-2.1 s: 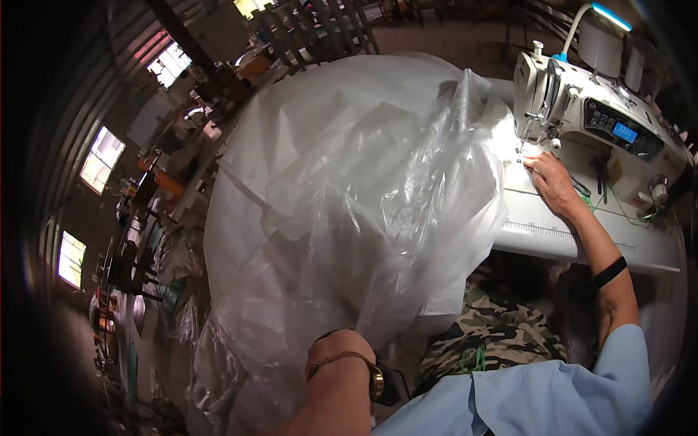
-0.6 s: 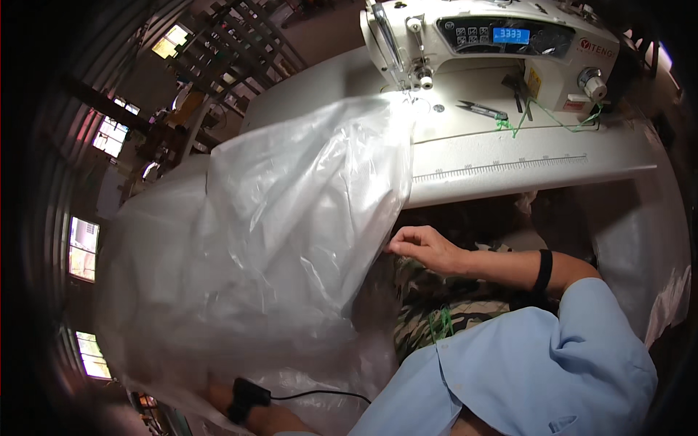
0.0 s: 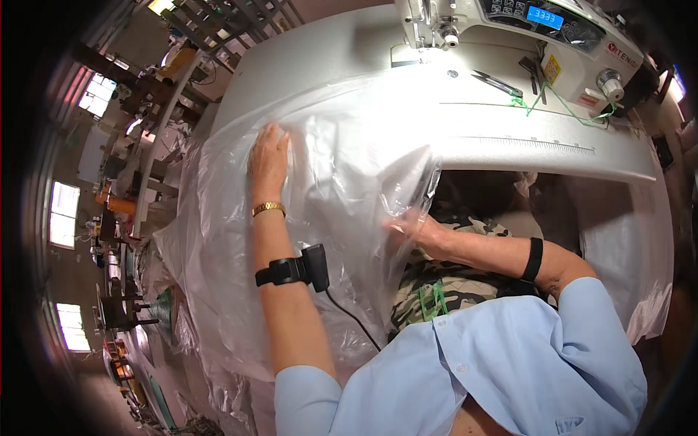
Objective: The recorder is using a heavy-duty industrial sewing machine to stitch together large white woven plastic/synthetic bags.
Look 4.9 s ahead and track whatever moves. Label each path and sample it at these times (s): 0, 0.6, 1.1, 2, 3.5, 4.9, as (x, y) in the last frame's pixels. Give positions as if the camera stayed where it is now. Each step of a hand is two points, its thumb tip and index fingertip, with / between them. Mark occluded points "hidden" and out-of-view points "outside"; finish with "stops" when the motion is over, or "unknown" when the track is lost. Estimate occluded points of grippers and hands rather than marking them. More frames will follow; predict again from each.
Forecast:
white woven bag with clear plastic liner: (311, 202) (331, 199) (336, 224) (335, 234) (330, 178) (327, 169)
left hand: (286, 135)/(276, 128) (278, 137)/(271, 132) (446, 231)/(437, 228) (439, 231)/(436, 231) (430, 179)/(432, 170) (328, 130)/(313, 115)
right hand: (381, 231)/(379, 229) (435, 247)/(427, 253) (447, 240)/(433, 239) (431, 277)/(437, 271) (428, 110)/(433, 95) (413, 193)/(423, 194)

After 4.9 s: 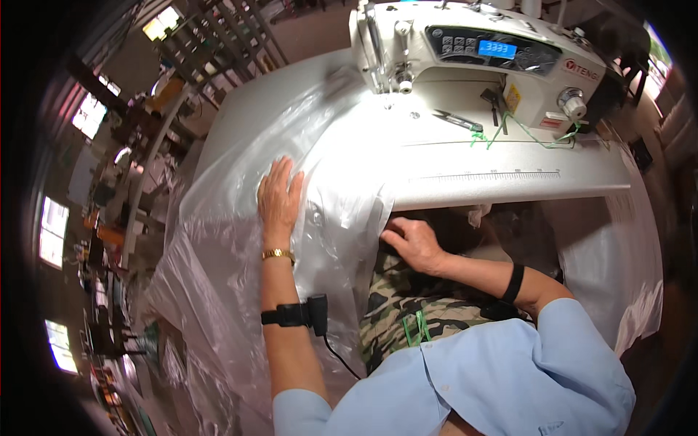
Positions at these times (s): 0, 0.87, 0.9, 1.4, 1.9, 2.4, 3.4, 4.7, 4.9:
white woven bag with clear plastic liner: (300, 213) (304, 218) (303, 218) (308, 220) (290, 234) (294, 257) (287, 283) (283, 198) (280, 198)
right hand: (381, 232)/(392, 233) (374, 216)/(378, 227) (371, 218)/(376, 228) (385, 287)/(371, 275) (415, 272)/(403, 267) (415, 298)/(415, 295) (415, 263)/(422, 266) (391, 157)/(393, 139) (395, 147)/(389, 134)

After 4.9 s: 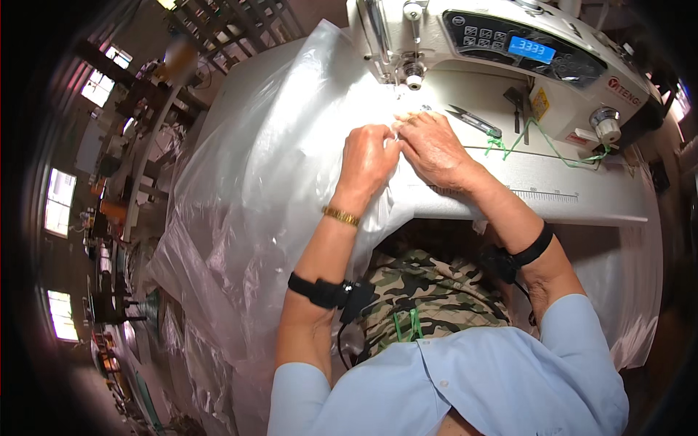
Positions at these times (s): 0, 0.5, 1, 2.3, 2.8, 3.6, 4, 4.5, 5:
white woven bag with clear plastic liner: (273, 191) (281, 209) (298, 202) (306, 236) (302, 252) (289, 255) (278, 220) (284, 249) (274, 238)
left hand: (389, 140)/(387, 139) (311, 167)/(290, 152) (309, 161)/(291, 143) (434, 316)/(427, 295) (404, 313)/(400, 310) (374, 313)/(374, 312) (363, 328)/(369, 324) (377, 322)/(379, 314) (367, 330)/(372, 298)
right hand: (401, 143)/(397, 126) (413, 126)/(410, 110) (354, 239)/(367, 227) (420, 300)/(409, 300) (414, 322)/(403, 314) (410, 305)/(406, 295) (325, 303)/(318, 297) (413, 186)/(402, 176) (391, 165)/(389, 158)

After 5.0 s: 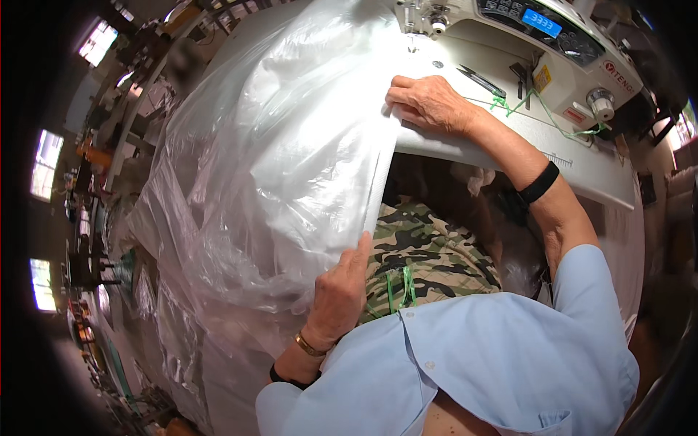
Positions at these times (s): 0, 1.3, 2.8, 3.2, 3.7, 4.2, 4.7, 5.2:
white woven bag with clear plastic liner: (273, 163) (288, 113) (278, 128) (290, 149) (297, 149) (307, 160) (313, 168) (317, 168)
left hand: (359, 274)/(370, 234) (397, 96)/(399, 95) (207, 190)/(196, 181) (385, 290)/(390, 275) (350, 285)/(342, 273) (375, 259)/(369, 242) (383, 271)/(393, 253) (377, 245)/(373, 241)
right hand: (399, 109)/(398, 103) (405, 85)/(408, 79) (366, 214)/(357, 205) (369, 209)/(362, 211) (378, 215)/(371, 219) (391, 225)/(384, 228) (398, 227)/(388, 227) (397, 230)/(388, 227)

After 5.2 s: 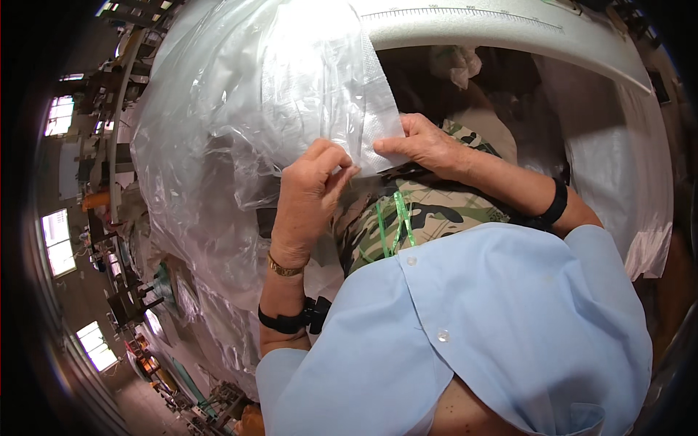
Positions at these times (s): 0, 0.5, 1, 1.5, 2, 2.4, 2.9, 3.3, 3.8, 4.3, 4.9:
white woven bag with clear plastic liner: (262, 109) (262, 114) (256, 105) (248, 109) (244, 113) (250, 109) (251, 111) (258, 102) stops
left hand: (352, 169)/(346, 165) (336, 159)/(330, 158) (337, 154)/(330, 149) (333, 153)/(332, 144) (290, 161)/(281, 144) (229, 182)/(223, 177) (373, 153)/(369, 136) (367, 155)/(376, 142) (372, 163)/(383, 145) (373, 167)/(382, 147) (379, 181)/(391, 151)
right hand: (375, 146)/(367, 146) (369, 169)/(372, 124) (355, 130)/(348, 123) (364, 156)/(339, 122) (355, 131)/(351, 130) (386, 134)/(376, 135) (399, 142)/(388, 138) (395, 150)/(391, 144) (393, 152)/(387, 161) (394, 151)/(393, 169) (389, 141)/(384, 167)

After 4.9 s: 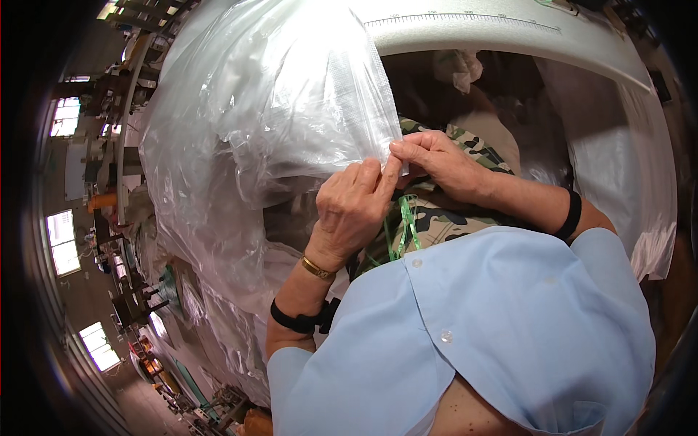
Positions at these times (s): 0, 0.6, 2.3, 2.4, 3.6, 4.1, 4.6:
white woven bag with clear plastic liner: (267, 109) (263, 114) (254, 122) (251, 123) (249, 103) (217, 113) (217, 122)
left hand: (382, 182)/(394, 153) (345, 174)/(352, 163) (377, 155)/(375, 137) (377, 156)/(378, 138) (354, 218)/(327, 193) (340, 164)/(314, 145) (299, 151)/(291, 143)
right hand: (392, 142)/(387, 169) (394, 156)/(393, 168) (380, 133)/(396, 148) (374, 127)/(389, 150) (359, 146)/(357, 160) (290, 111)/(295, 131) (334, 204)/(332, 206)

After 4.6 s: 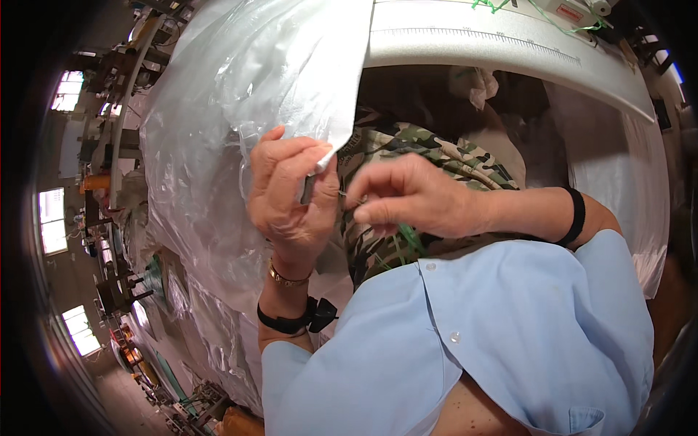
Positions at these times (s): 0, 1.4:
white woven bag with clear plastic liner: (245, 114) (260, 70)
left hand: (331, 158)/(327, 148) (380, 169)/(386, 163)
right hand: (361, 216)/(357, 217) (379, 33)/(379, 5)

